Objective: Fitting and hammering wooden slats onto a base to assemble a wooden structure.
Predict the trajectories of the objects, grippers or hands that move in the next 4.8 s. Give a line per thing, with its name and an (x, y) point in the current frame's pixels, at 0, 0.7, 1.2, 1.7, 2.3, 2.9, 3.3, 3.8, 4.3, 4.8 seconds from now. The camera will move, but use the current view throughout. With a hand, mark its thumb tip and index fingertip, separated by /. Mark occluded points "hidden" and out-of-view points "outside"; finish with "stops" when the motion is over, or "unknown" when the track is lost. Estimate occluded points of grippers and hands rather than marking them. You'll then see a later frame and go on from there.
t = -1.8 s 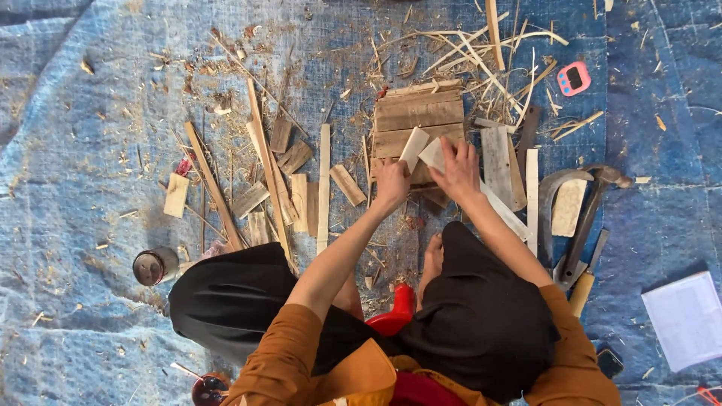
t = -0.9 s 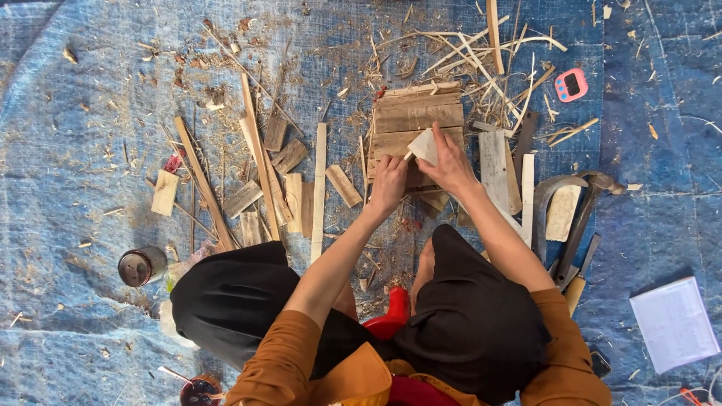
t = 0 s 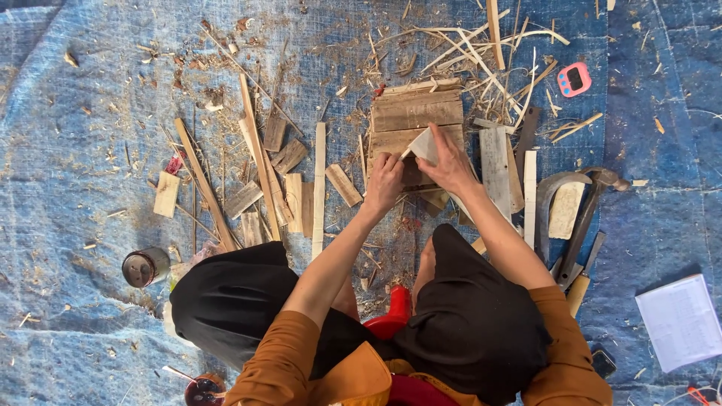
left hand: (401, 167)/(403, 167) (402, 165)/(402, 167) (404, 165)/(403, 168) (403, 169)/(401, 167) (410, 164)/(403, 163) (418, 136)/(417, 129) (418, 132)/(415, 125) (417, 139)/(416, 132) (414, 142)/(415, 135) (412, 145)/(414, 135)
right hand: (419, 156)/(429, 120) (414, 155)/(423, 119) (426, 134)/(425, 122) stops

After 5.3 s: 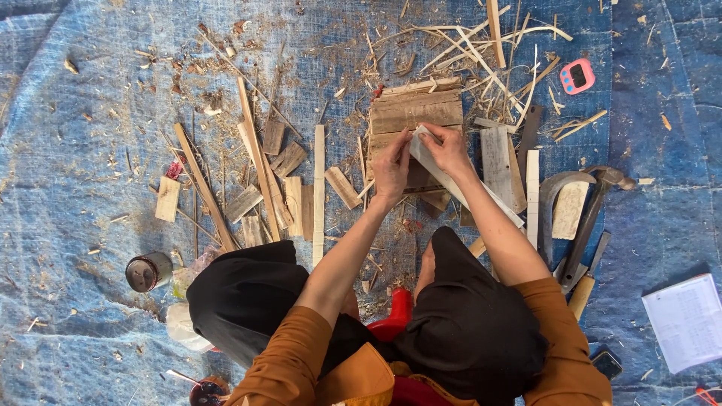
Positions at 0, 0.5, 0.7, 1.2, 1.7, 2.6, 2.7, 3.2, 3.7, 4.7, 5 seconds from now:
wide whitish plank with attached crosspiece: (467, 182) (467, 180) (465, 180) (465, 184) (465, 183) (462, 183) (466, 183) (503, 158) (593, 127) (493, 177) (500, 179)
right hand: (420, 136)/(419, 124) (422, 134)/(420, 123) (422, 135)/(420, 123) (422, 135)/(421, 124) (423, 138)/(422, 124) (455, 201)/(472, 166) (459, 202)/(472, 165) (497, 182)/(492, 136) (566, 132)/(604, 75) (481, 198)/(509, 165) (487, 193)/(514, 164)

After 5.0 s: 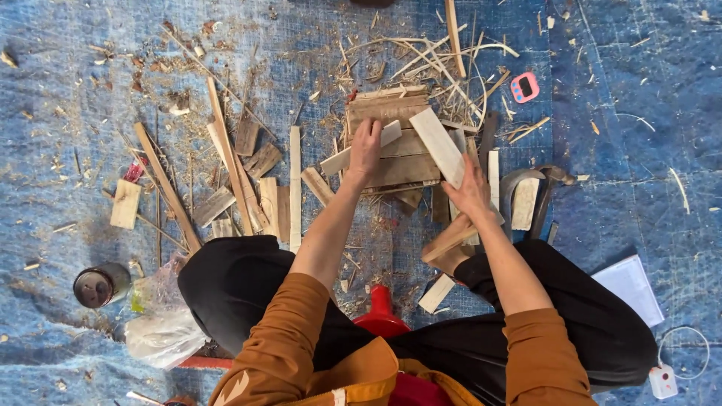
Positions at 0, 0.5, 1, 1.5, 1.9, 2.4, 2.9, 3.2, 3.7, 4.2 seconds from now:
short pale wooden slat: (361, 149) (363, 145) (366, 151) (362, 153) (366, 153) (377, 147) (381, 160) stops
wide whitish plank with attached crosspiece: (453, 168) (454, 169) (456, 176) (453, 179) (456, 180) (459, 182) (452, 185) stops
left hand: (379, 126)/(382, 127) (390, 124)/(391, 126) (355, 125)/(362, 114) (374, 164)/(366, 140) (377, 155)/(371, 143) (386, 144)/(385, 143) (397, 149)/(394, 147) stops
right hand: (443, 181)/(464, 154) (442, 179)/(459, 151) (431, 174)/(456, 146) (413, 158)/(430, 128) (420, 156)/(434, 123) (416, 153)/(432, 115) (407, 158)/(421, 122) (407, 153)/(422, 122) (404, 150)/(420, 121) (420, 134)/(420, 122)

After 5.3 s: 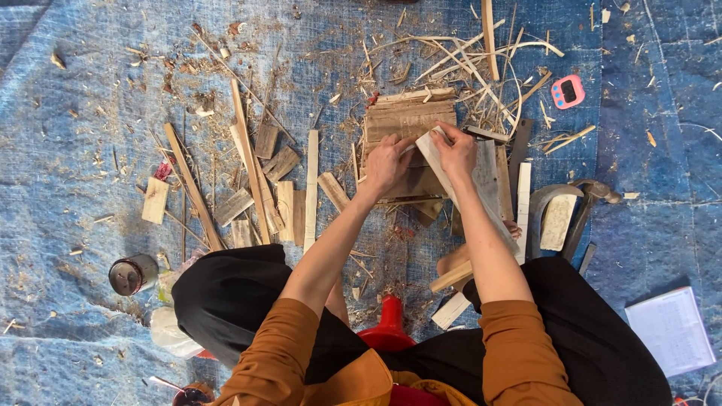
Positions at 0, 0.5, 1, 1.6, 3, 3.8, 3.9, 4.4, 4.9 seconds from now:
left hand: (410, 153)/(415, 140) (409, 150)/(415, 140) (412, 154)/(414, 143) (382, 139)/(386, 125) (410, 152)/(414, 144) (407, 155)/(405, 138) (410, 158)/(408, 140) (406, 157)/(411, 142) (395, 135)/(399, 114)

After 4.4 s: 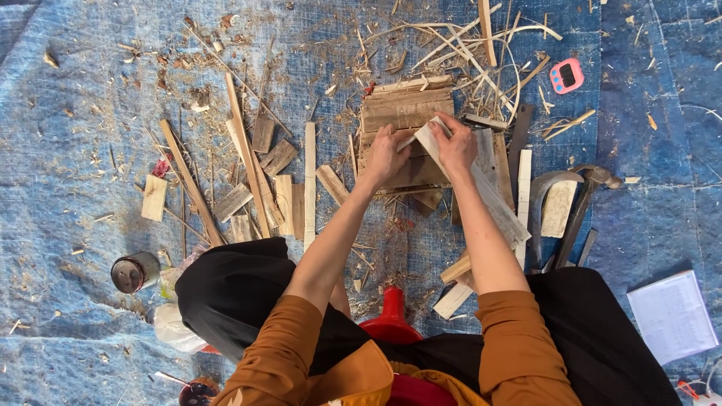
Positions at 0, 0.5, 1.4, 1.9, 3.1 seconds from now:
left hand: (409, 149)/(413, 134) (397, 126)/(400, 104) (419, 130)/(421, 124) (420, 133)/(423, 128) (421, 139)/(419, 127)
right hand: (428, 123)/(434, 114) (431, 121)/(435, 114) (430, 122)/(433, 113) (429, 122)/(433, 114) (523, 99)/(536, 78)

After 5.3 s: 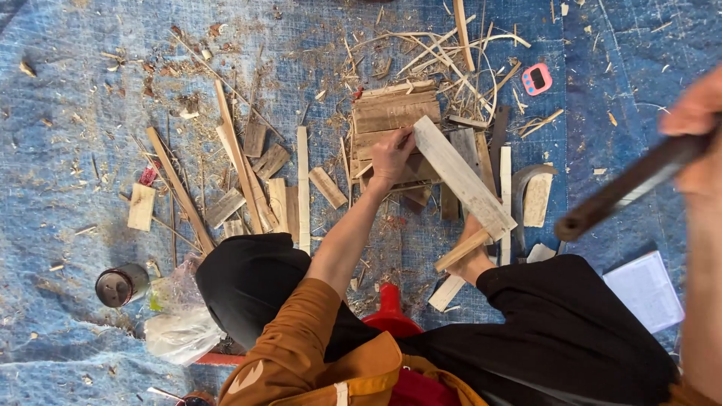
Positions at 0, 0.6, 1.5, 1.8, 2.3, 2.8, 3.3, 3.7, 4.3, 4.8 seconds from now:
claw hammer with dark handle: (671, 156) (419, 173) (419, 194) (421, 189) (418, 187) (420, 184) stops
right hand: (670, 154)/(693, 113) (420, 160)/(426, 161) (417, 177)/(421, 173) (422, 173)/(424, 169) (416, 171)/(421, 166) stops

